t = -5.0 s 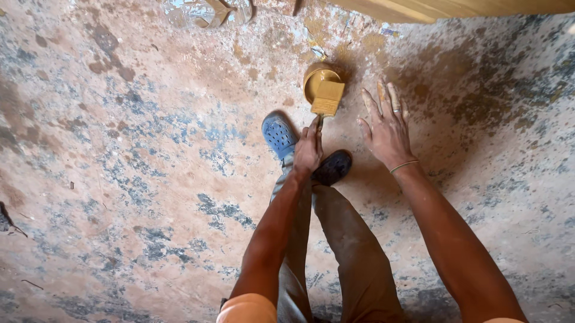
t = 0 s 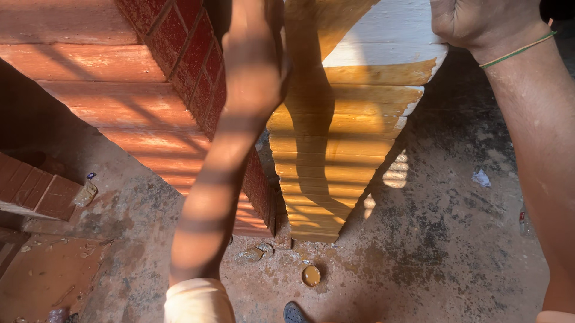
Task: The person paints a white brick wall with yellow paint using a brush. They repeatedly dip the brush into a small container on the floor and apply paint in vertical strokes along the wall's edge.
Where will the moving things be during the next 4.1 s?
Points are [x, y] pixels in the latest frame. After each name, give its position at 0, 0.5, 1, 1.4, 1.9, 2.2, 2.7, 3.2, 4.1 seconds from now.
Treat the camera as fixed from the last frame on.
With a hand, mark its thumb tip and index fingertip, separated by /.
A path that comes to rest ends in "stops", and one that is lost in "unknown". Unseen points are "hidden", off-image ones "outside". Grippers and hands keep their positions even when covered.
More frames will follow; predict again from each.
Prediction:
wide paintbrush: hidden [279, 60] [322, 145] [333, 113] [344, 135] [364, 127] [229, 132] [270, 195] [339, 176]
left hand: [278, 19]/outside [278, 112]/[270, 86] [299, 194]/[303, 165] [294, 163]/[308, 131] [291, 190]/[313, 160] [312, 166]/[334, 137] [231, 189]/[220, 164] [268, 224]/[264, 209] [324, 224]/[313, 200]

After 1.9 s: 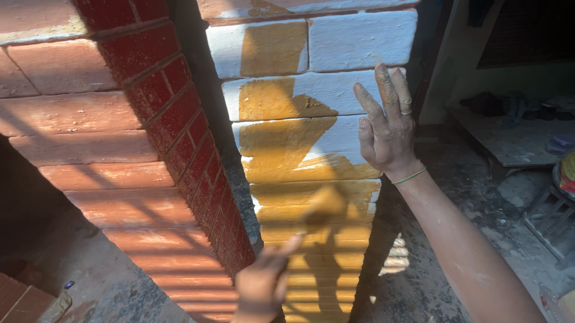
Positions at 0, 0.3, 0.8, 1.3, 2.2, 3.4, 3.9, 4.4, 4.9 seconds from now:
wide paintbrush: [319, 215] [333, 207] [227, 220] [267, 283] [326, 255] [319, 172] [468, 191] [365, 265] [454, 149]
left hand: [279, 267]/[294, 238] [295, 244]/[310, 216] [226, 271]/[219, 248] [265, 316]/[261, 299] [317, 306]/[305, 282] [258, 207]/[243, 176] stops
right hand: [364, 115]/[357, 87] [365, 112]/[359, 84] [358, 114]/[352, 80] [359, 115]/[352, 82] [315, 287]/[305, 291] [348, 208]/[342, 196] [470, 254]/[468, 237] [381, 298]/[380, 271] [451, 212]/[467, 188]

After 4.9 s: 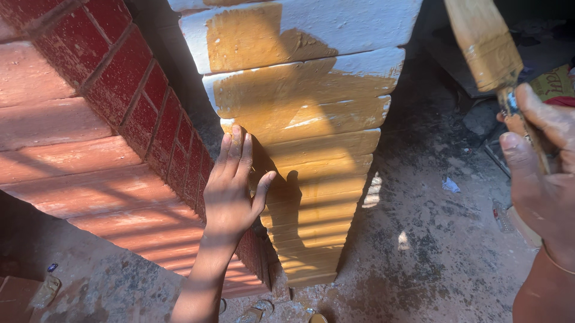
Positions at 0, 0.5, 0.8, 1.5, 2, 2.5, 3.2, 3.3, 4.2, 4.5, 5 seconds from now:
wide paintbrush: [496, 67] [390, 198] [378, 148] [456, 152] [360, 155] [300, 173] [316, 159] [366, 150] [358, 235] [430, 154] [356, 239]
right hand: [495, 138]/[511, 110] [418, 230]/[410, 203] [419, 184]/[400, 166] [452, 195]/[453, 175] [366, 203]/[365, 179] [324, 212]/[315, 195] [338, 203]/[333, 185] [365, 199]/[369, 176] [374, 263]/[373, 246] [437, 202]/[445, 181] [368, 267]/[366, 245]

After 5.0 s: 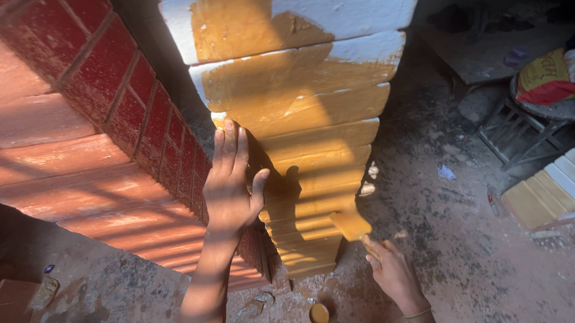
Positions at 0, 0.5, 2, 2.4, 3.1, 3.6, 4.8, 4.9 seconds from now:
wide paintbrush: [356, 228] [402, 124] [331, 145] [334, 154] [272, 197] [292, 193] [289, 200] [351, 183]
left hand: [266, 167]/[240, 128] [263, 179]/[238, 145] [254, 227]/[249, 205] [259, 226]/[255, 203] [261, 234]/[262, 216] [280, 231]/[275, 214] [266, 228]/[266, 209] [264, 226]/[264, 208]
right hand: [368, 255]/[366, 234] [407, 186]/[417, 159] [351, 202]/[342, 182] [355, 203]/[355, 181] [286, 242]/[281, 216] [307, 232]/[289, 231] [312, 233]/[302, 221] [366, 232]/[363, 205]

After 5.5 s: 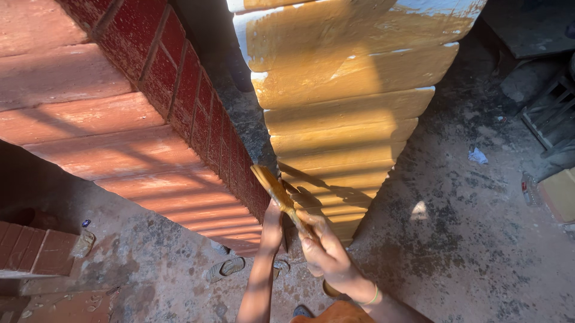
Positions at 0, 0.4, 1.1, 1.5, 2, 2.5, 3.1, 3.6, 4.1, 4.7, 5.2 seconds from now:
wide paintbrush: [280, 196] [457, 162] [376, 175] [361, 196] [384, 198] [298, 227] [366, 210] [375, 208] [300, 216] [337, 195] [431, 188]
left hand: [276, 199]/[283, 180] [281, 198]/[279, 178] [256, 199]/[262, 181] [265, 197]/[273, 180] [268, 203]/[266, 181] [287, 199]/[285, 179] [289, 201]/[286, 180] [291, 197]/[287, 176] [280, 195]/[279, 177] [271, 194]/[274, 179] [268, 195]/[265, 177]
right hand: [315, 233]/[308, 213] [451, 213]/[460, 189] [394, 222]/[391, 198] [373, 229]/[347, 237] [381, 231]/[384, 216] [301, 249]/[304, 235] [351, 233]/[362, 224] [369, 236]/[376, 224] [312, 247]/[312, 231] [332, 230]/[335, 217] [410, 218]/[420, 204]

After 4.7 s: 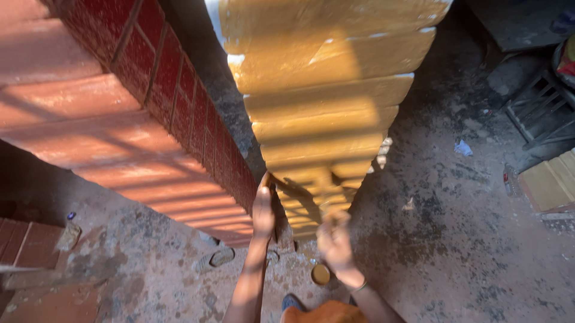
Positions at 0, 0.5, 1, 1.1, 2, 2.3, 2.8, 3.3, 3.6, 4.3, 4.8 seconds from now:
wide paintbrush: [329, 193] [421, 190] [280, 189] [319, 168] [300, 230] [299, 166] [303, 209] [387, 115] [340, 192] [404, 113] [377, 194]
left hand: [264, 190]/[268, 174] [261, 190]/[258, 172] [267, 195]/[266, 180] [272, 197]/[267, 179] [262, 201]/[268, 182] [263, 198]/[270, 177] [266, 201]/[277, 182] [278, 194]/[273, 175] [272, 196]/[269, 178] [265, 199]/[262, 182] [283, 198]/[267, 178]
right hand: [322, 227]/[326, 215] [399, 219]/[409, 205] [302, 232]/[298, 214] [340, 221]/[338, 197] [310, 255]/[308, 240] [332, 208]/[319, 182] [311, 243]/[311, 228] [394, 207]/[403, 162] [344, 233]/[347, 213] [411, 188]/[425, 154] [383, 233]/[384, 214]

